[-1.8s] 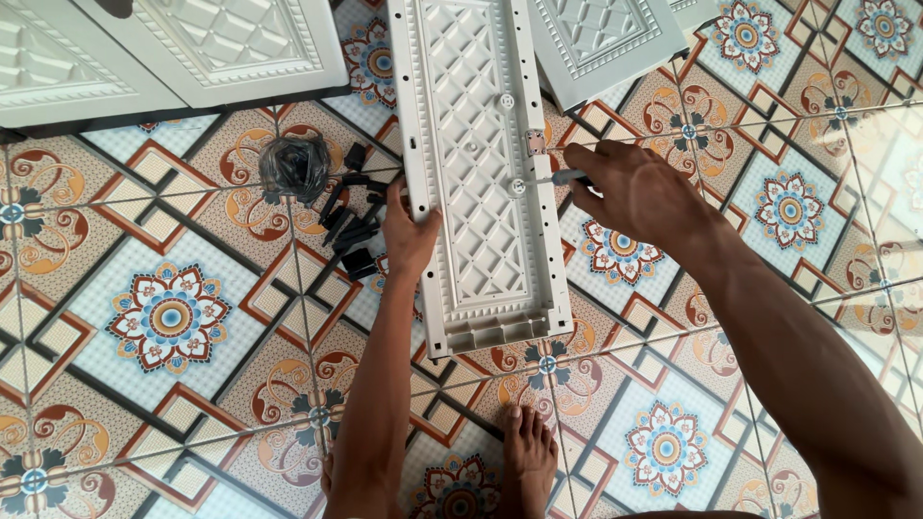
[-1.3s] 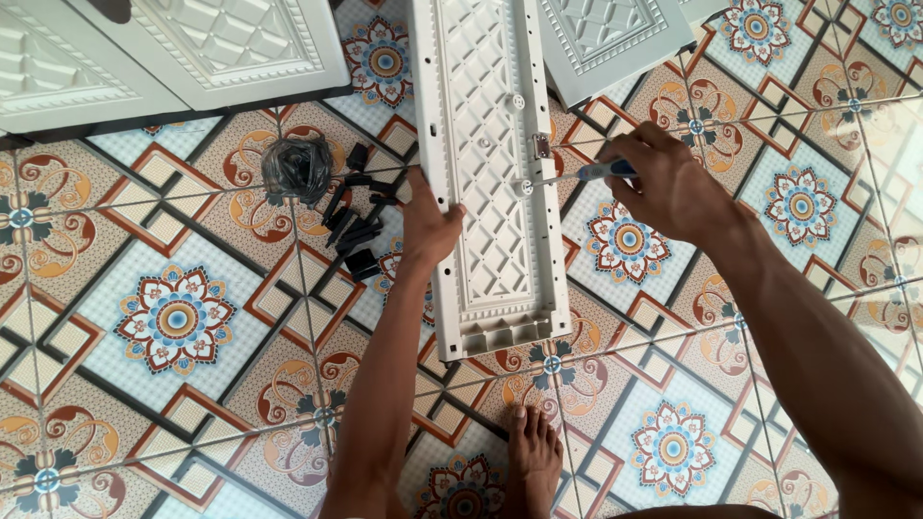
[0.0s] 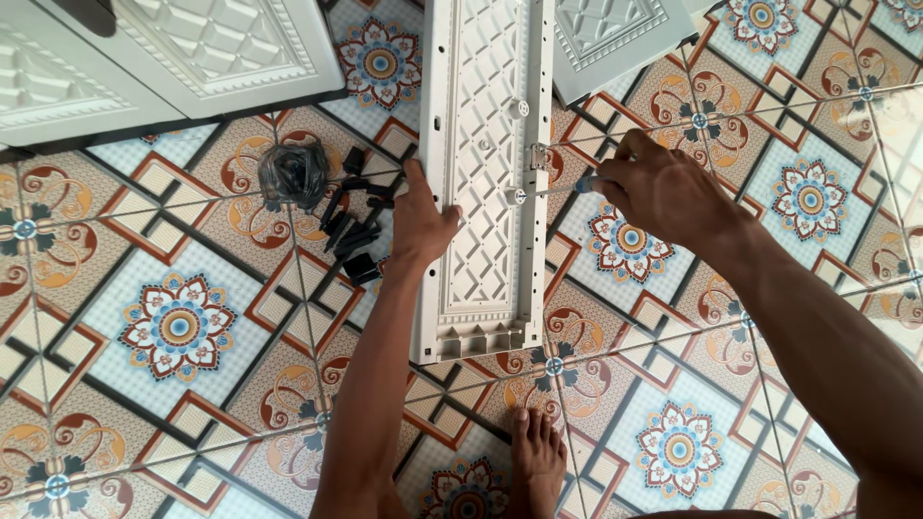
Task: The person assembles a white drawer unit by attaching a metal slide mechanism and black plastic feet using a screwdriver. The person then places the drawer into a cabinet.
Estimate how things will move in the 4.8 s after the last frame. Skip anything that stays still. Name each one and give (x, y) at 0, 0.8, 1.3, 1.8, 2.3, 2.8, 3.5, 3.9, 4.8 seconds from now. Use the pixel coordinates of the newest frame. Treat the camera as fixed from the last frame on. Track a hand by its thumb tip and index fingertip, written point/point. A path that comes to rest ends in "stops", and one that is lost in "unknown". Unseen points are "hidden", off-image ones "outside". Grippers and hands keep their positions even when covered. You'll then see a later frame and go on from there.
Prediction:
white plastic panel with black handle: (486, 156) (483, 152) (473, 144) (473, 151) (471, 154) (469, 151) (461, 157) (473, 177) (502, 188)
blue-handled screwdriver: (580, 186) (574, 180) (566, 181) (569, 196) (568, 183) (552, 168) (571, 194) (687, 233) (582, 222)
left hand: (456, 205)/(424, 164) (455, 203)/(421, 159) (443, 200)/(400, 157) (448, 202)/(410, 157) (448, 206)/(412, 165) (444, 203)/(404, 158) (430, 203)/(403, 174) (428, 216)/(398, 198) (466, 247)/(472, 248)
right hand: (597, 186)/(601, 178) (586, 186)/(589, 177) (577, 187)/(598, 179) (584, 217)/(592, 187) (596, 188)/(590, 158) (572, 173)/(586, 155) (605, 180)/(607, 175) (662, 259)/(657, 247) (572, 229)/(534, 226)

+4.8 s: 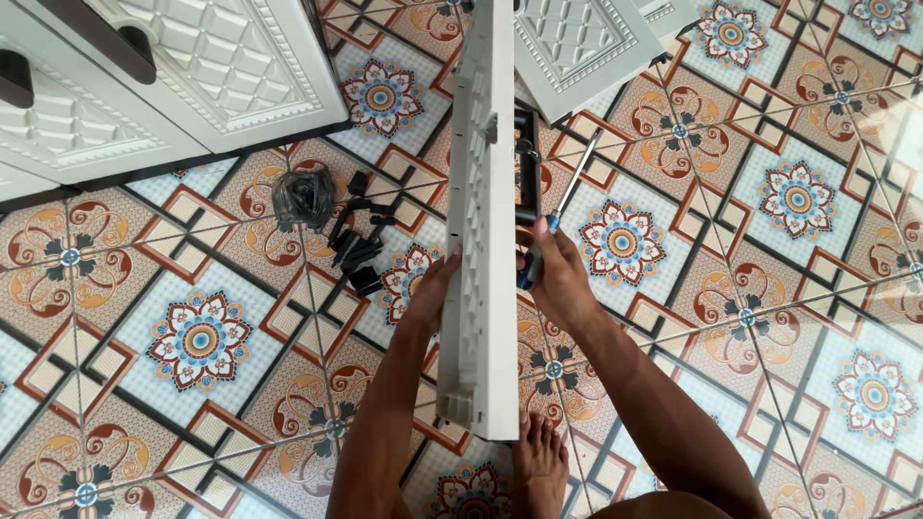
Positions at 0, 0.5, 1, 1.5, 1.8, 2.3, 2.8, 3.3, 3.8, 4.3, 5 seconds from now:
white plastic panel with black handle: (486, 195) (499, 197) (491, 185) (468, 183) (467, 191) (476, 189) (480, 193) (484, 192) (500, 192) (472, 209) (469, 214)
blue-handled screwdriver: (555, 218) (557, 217) (550, 202) (522, 197) (500, 201) (490, 207) (494, 215) (506, 207) (552, 202) (543, 219) (549, 244)
left hand: (458, 252)/(466, 255) (483, 268)/(480, 242) (480, 231)/(482, 212) (499, 253)/(479, 215) (479, 254)/(470, 228) (487, 259)/(481, 239) (489, 257)/(486, 235) (502, 254)/(496, 227) (533, 253)/(526, 230) (546, 267)/(501, 218) (513, 264)/(507, 236)
right hand: (545, 223)/(514, 225) (531, 243)/(531, 219) (509, 233)/(530, 206) (508, 215)/(516, 191) (494, 213)/(516, 192) (481, 218)/(510, 212) (487, 222)/(518, 215) (499, 220)/(520, 214) (523, 213)/(532, 222) (525, 248)/(515, 245) (525, 260)/(538, 274)

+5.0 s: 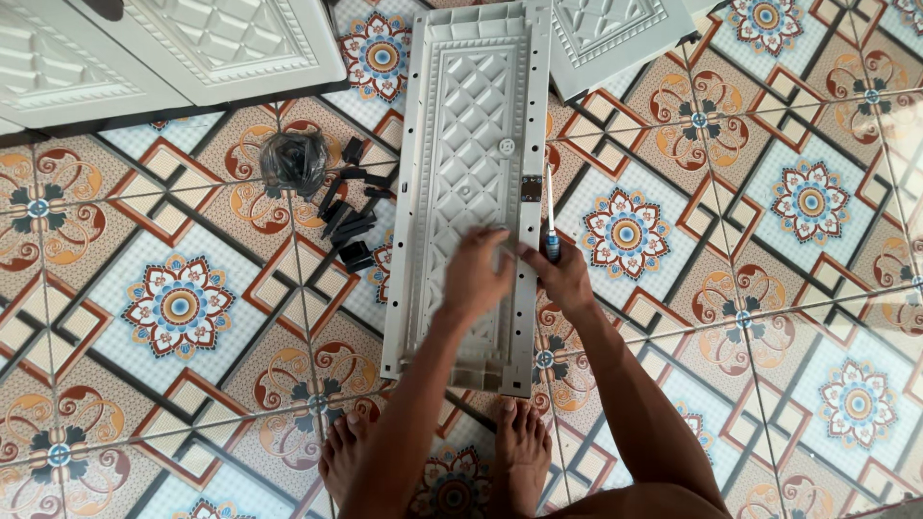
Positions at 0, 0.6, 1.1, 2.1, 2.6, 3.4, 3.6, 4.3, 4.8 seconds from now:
white plastic panel with black handle: (469, 195) (477, 194) (468, 214) (466, 255) (473, 271) (461, 287) (462, 287) (462, 282) (467, 295)
blue-handled screwdriver: (551, 234) (554, 248) (532, 257) (536, 294) (533, 300) (530, 349) (528, 348) (529, 324) (540, 355)
left hand: (511, 253)/(507, 223) (417, 217)/(396, 213) (481, 397)/(512, 383) (466, 304)/(461, 292) (462, 281)/(458, 278) (466, 282)/(460, 279) (464, 282)/(459, 279) (467, 282)/(460, 281) (466, 290)/(459, 288)
right hand: (524, 250)/(537, 264) (537, 249)/(528, 260) (530, 258)/(496, 266) (527, 304)/(524, 311) (534, 310)/(527, 316) (538, 371)/(528, 341) (537, 369)/(525, 340) (550, 339)/(526, 317) (563, 368)/(557, 352)

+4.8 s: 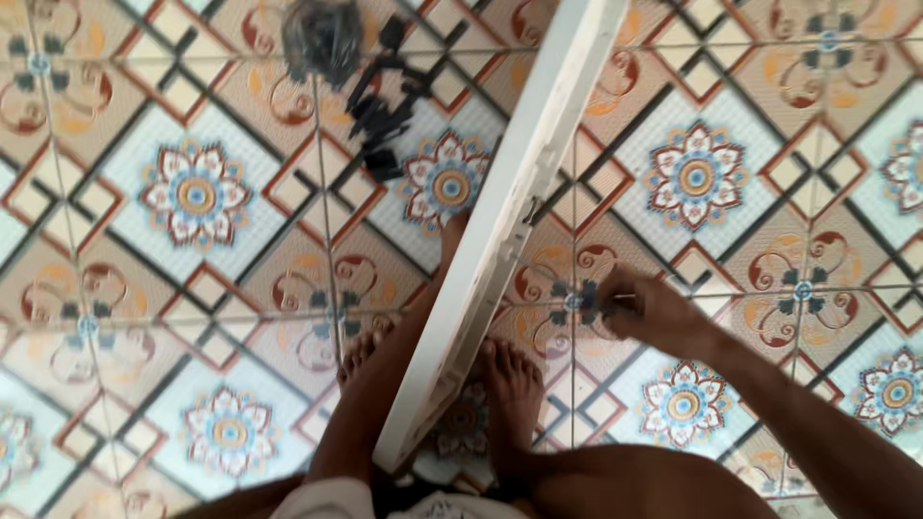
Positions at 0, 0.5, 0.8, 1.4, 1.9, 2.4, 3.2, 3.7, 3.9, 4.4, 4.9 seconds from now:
white plastic panel with black handle: (502, 223) (498, 217) (502, 216) (502, 219) (508, 213) (501, 210) (483, 208) (479, 189) (488, 207) (479, 195) (514, 214)
blue-handled screwdriver: (577, 301) (583, 286) (586, 284) (584, 285) (591, 296) (585, 282) (576, 284) (573, 254) (575, 263) (571, 262) (594, 282)
left hand: (502, 218)/(494, 214) (506, 215)/(497, 213) (509, 214)/(500, 212) (505, 216)/(495, 215) (508, 219)/(497, 219) (507, 203)/(496, 204) (494, 192)/(482, 194) (492, 189)/(480, 193) (491, 190)/(479, 194) (489, 192)/(477, 197) (490, 200)/(477, 205)
right hand: (601, 319)/(596, 301) (618, 320)/(601, 293) (613, 310)/(594, 286) (611, 308)/(613, 287) (613, 318)/(614, 291) (605, 298)/(615, 281) (601, 285)/(593, 262) (595, 275)/(594, 260) (593, 275)/(594, 270) (585, 272)/(590, 258) (604, 294)/(608, 273)

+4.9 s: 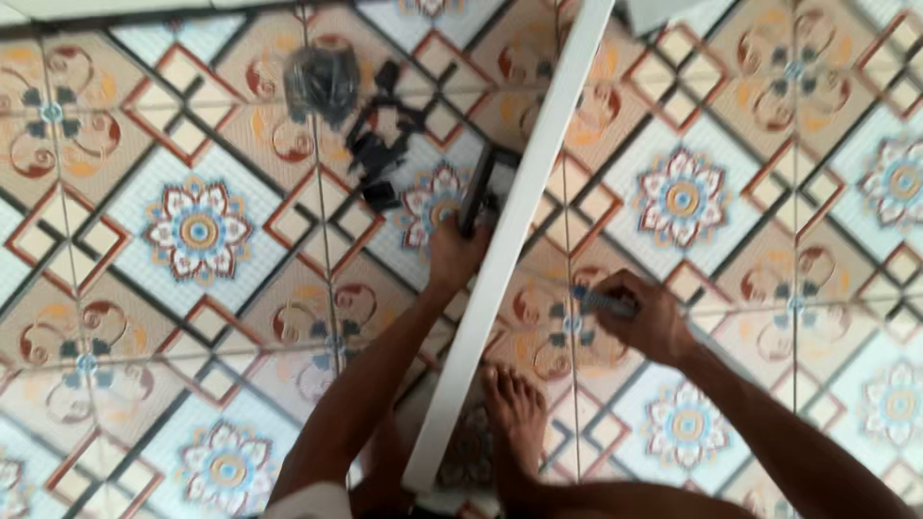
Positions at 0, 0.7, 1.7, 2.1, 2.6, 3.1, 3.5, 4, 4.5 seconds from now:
white plastic panel with black handle: (508, 238) (485, 233) (477, 237) (482, 229) (463, 219) stops
blue-handled screwdriver: (588, 300) (569, 285) (567, 272) (565, 271) (554, 278) (557, 260) (563, 251) (558, 254) (554, 267)
left hand: (484, 225)/(471, 230) (478, 218)/(465, 224) (478, 221)/(462, 223) (477, 219)/(461, 216) (479, 209)/(463, 208) (480, 212)/(465, 211) (481, 213)/(466, 212) (474, 209)/(459, 210) (475, 204)/(460, 206)
right hand: (600, 312)/(601, 291) (592, 312)/(588, 286) (584, 284)/(577, 280) (579, 286)/(575, 271) (570, 283)/(560, 292) (594, 287)/(576, 263) (611, 260)/(576, 245) (590, 279)/(587, 255) (577, 281)/(573, 276)

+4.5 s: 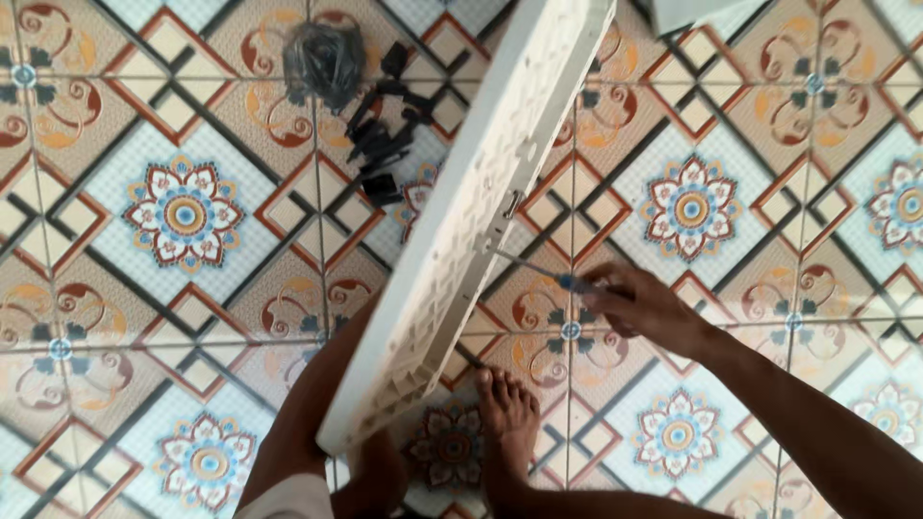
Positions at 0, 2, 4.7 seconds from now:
blue-handled screwdriver: (564, 280) (560, 288) (563, 259)
right hand: (587, 297)/(582, 290) (573, 306)/(575, 288) (591, 271)/(588, 249)

